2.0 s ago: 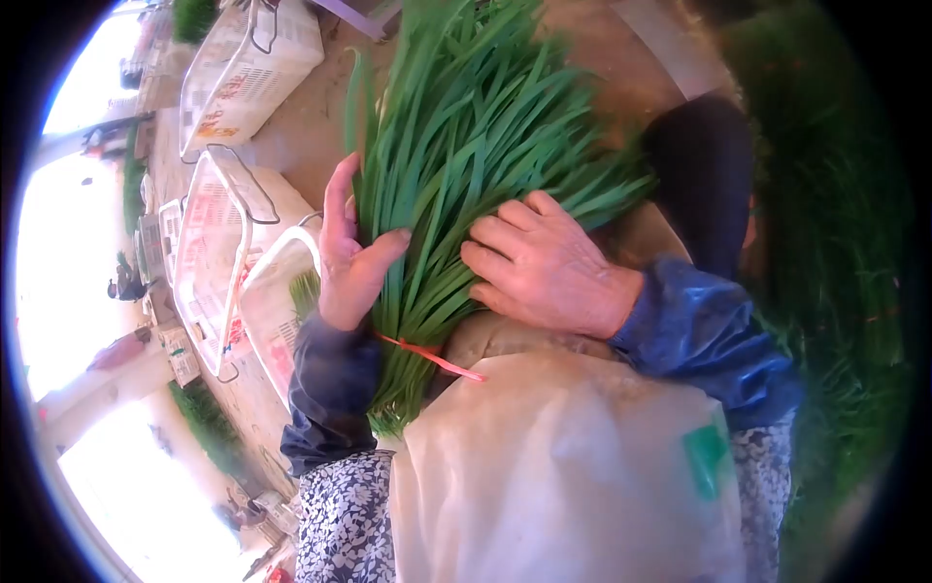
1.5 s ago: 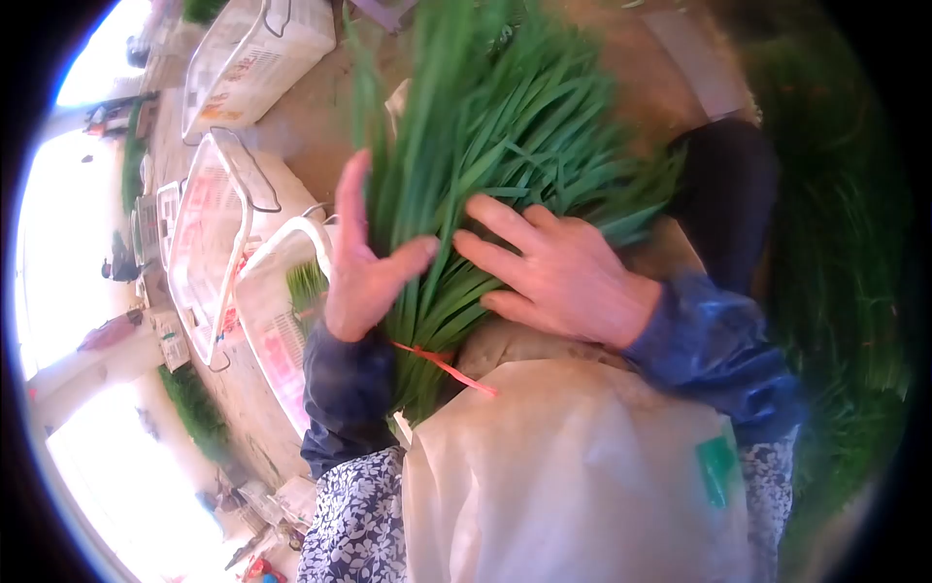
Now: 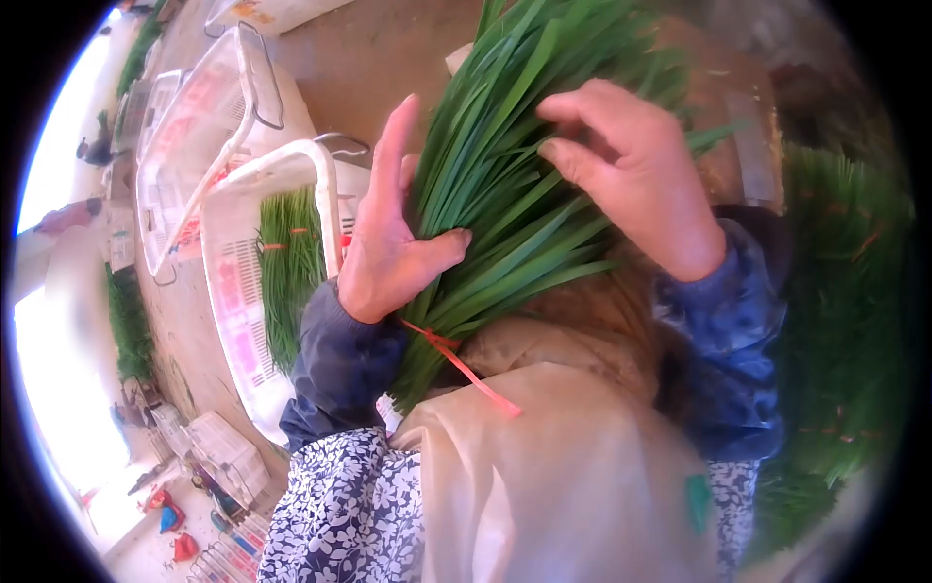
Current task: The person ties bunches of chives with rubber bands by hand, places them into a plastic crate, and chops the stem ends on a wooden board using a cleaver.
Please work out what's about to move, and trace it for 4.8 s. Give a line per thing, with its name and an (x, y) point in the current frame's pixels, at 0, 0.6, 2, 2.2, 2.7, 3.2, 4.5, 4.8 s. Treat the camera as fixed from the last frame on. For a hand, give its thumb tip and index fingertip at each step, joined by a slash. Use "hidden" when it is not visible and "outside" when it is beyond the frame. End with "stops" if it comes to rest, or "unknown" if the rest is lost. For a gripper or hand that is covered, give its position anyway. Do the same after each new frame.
bunch of chives tied with a red band: (495, 197) (496, 207) (506, 195) (525, 197) (542, 190) (526, 191) (503, 216) (508, 209)
left hand: (456, 236)/(402, 107) (468, 224)/(421, 108) (478, 196)/(442, 80) (501, 171)/(465, 60) (504, 201)/(472, 76) (503, 195)/(470, 78) (483, 203)/(429, 83) (474, 297)/(429, 171)
right hand: (558, 156)/(543, 109) (555, 164)/(553, 153) (471, 357)/(456, 354) (441, 446)/(436, 439) (673, 232)/(681, 172) (562, 167)/(565, 141) (531, 208)/(522, 197) (521, 215)/(504, 202)

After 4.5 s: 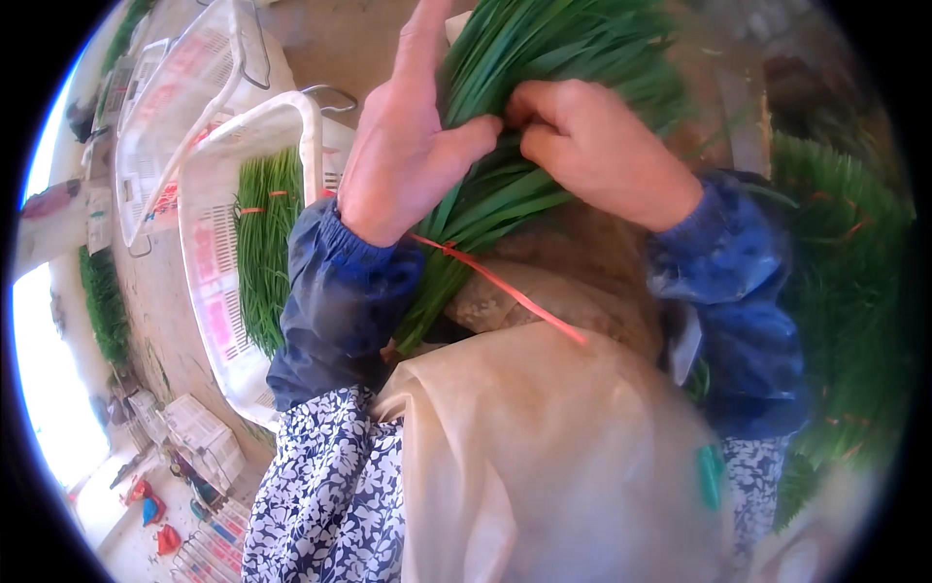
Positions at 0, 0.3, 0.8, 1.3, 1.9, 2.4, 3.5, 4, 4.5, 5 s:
bunch of chives tied with a red band: (502, 138) (505, 138) (528, 202) (546, 215) (542, 220) (514, 227) (550, 229) (598, 214) (655, 228) (606, 209)
left hand: (483, 123)/(439, 0) (465, 230)/(423, 96) (436, 290)/(443, 152) (456, 305)/(492, 261) (467, 280)/(496, 245) (451, 223)/(460, 210) (438, 186)/(442, 188) (314, 57)/outside (520, 329)/(558, 129) (465, 284)/(501, 172)
right hand: (533, 134)/(521, 126) (518, 145)/(500, 133) (569, 251)/(551, 223) (555, 258)/(535, 228) (551, 221)/(529, 196) (530, 215)/(517, 200) (548, 212)/(543, 169) (555, 197)/(553, 150) (801, 251)/(790, 227) (743, 174)/(749, 141)

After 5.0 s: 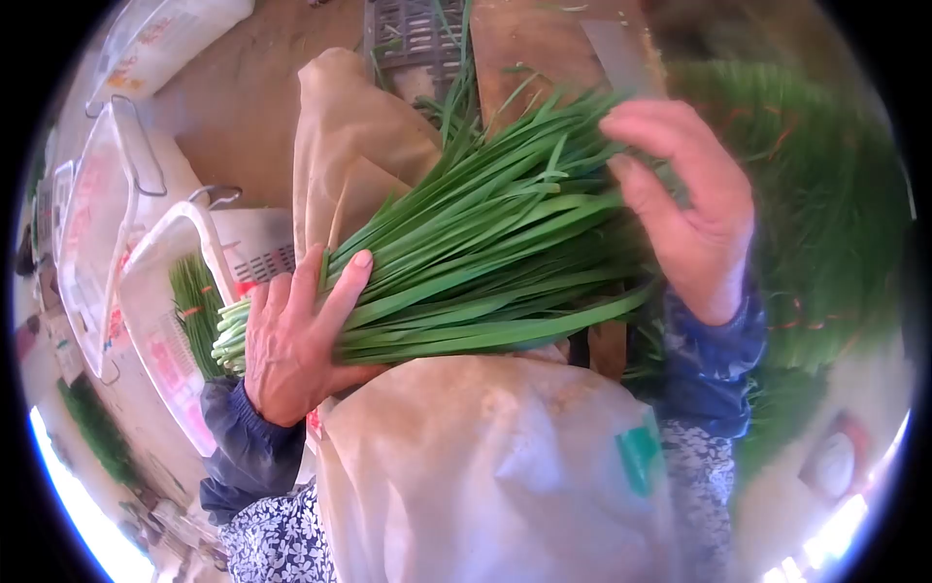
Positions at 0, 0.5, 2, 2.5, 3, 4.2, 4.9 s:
bunch of chives tied with a red band: (466, 262) (410, 278) (533, 229) (368, 208) (362, 209) (343, 189) (354, 158)
left hand: (374, 357)/(361, 250) (364, 360)/(329, 238) (469, 235)/(493, 129) (298, 183)/(282, 83) (285, 181)/(273, 87) (296, 177)/(258, 73) (306, 185)/(258, 77)
right hand: (621, 165)/(617, 125) (535, 166)/(519, 149) (533, 383)/(540, 367) (467, 330)/(460, 267) (442, 344)/(412, 276) (390, 123)/(384, 85) (399, 126)/(395, 92)

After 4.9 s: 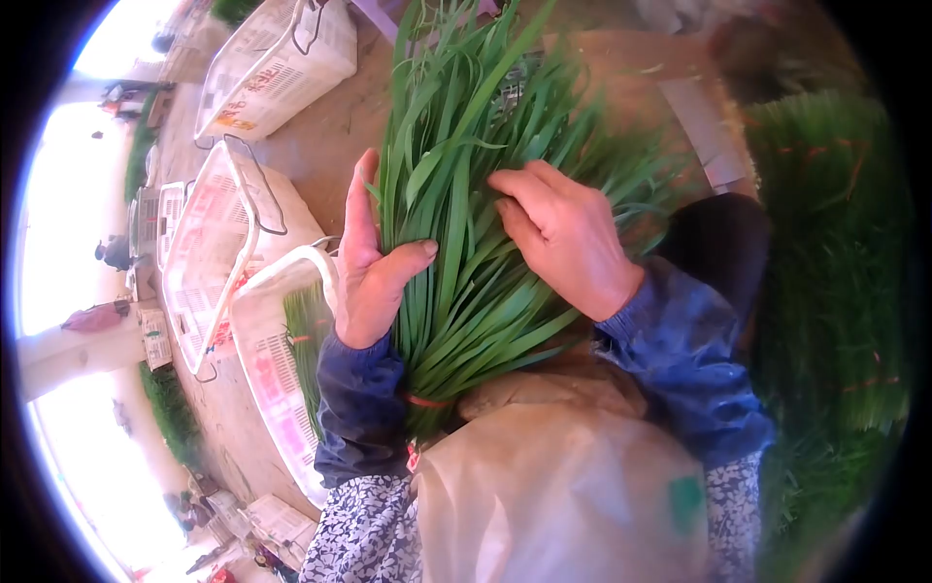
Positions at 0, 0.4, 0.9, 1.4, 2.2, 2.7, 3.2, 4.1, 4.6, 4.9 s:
bunch of chives tied with a red band: (466, 233) (482, 234) (558, 270) (496, 318) (466, 147) (456, 57) (450, 73) (450, 95) (273, 103) (166, 7)
left hand: (426, 253)/(378, 155) (441, 271)/(364, 167) (451, 390)/(467, 323) (443, 400)/(435, 354) (248, 54)/(281, 0) (256, 95)/(289, 59) (259, 89)/(277, 59) (265, 106)/(275, 79) (205, 114)/(206, 78) (163, 143)/(168, 10)
right hand: (502, 208)/(498, 178) (520, 211)/(515, 182) (468, 446)/(393, 355) (509, 367)/(469, 260) (645, 228)/(617, 173) (706, 264)/(688, 252) (599, 204)/(608, 185) (588, 249)/(585, 217) (681, 178)/(669, 154) (632, 186)/(631, 88)

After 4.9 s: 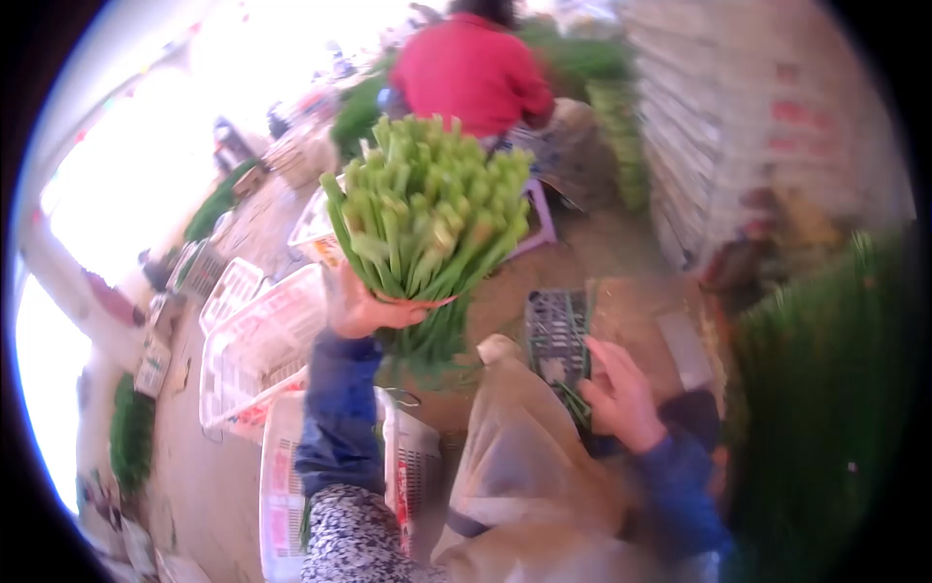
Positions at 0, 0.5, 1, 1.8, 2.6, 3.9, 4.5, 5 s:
bunch of chives tied with a red band: (425, 248) (506, 444) (498, 460) (500, 444) (488, 454) stops
left hand: (418, 317)/(417, 241) (482, 461)/(520, 428) (487, 477)/(510, 434) (506, 470)/(515, 393) (489, 476)/(479, 394) (465, 472)/(480, 419) (462, 476)/(473, 412) (462, 474)/(481, 407)
right hand: (586, 387)/(591, 342) (567, 471)/(578, 410) (561, 439)/(560, 428) (762, 439)/(767, 424) (560, 447)/(554, 432) (684, 446)/(688, 415) (718, 402)/(717, 396) (629, 423)/(628, 403)

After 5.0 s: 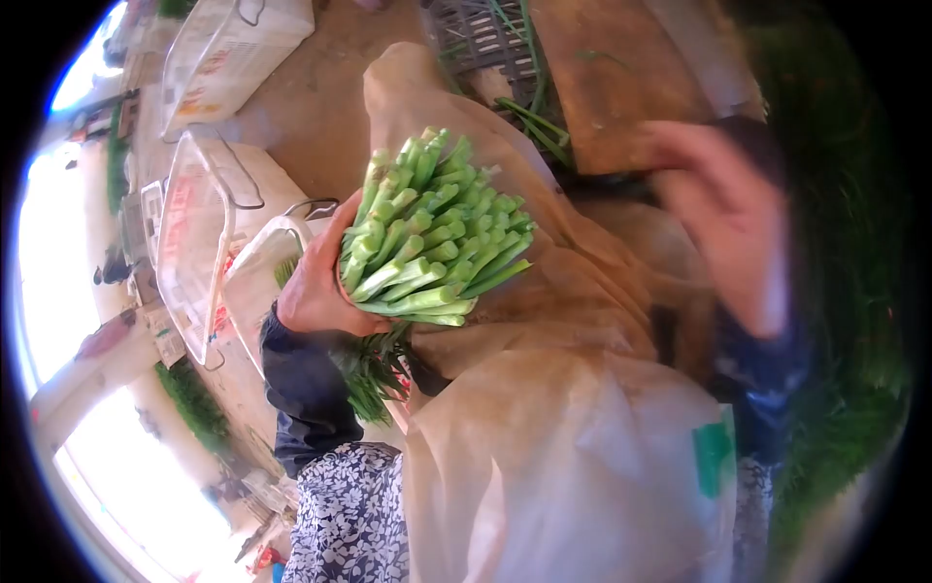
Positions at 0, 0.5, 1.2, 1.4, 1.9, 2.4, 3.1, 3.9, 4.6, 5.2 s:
bunch of chives tied with a red band: (415, 262) (412, 266) (78, 186) (121, 364) (488, 243) (485, 259) (437, 301) (538, 176) (335, 239) (371, 313)
right hand: (671, 181)/(658, 135) (563, 104)/(556, 116) unknown

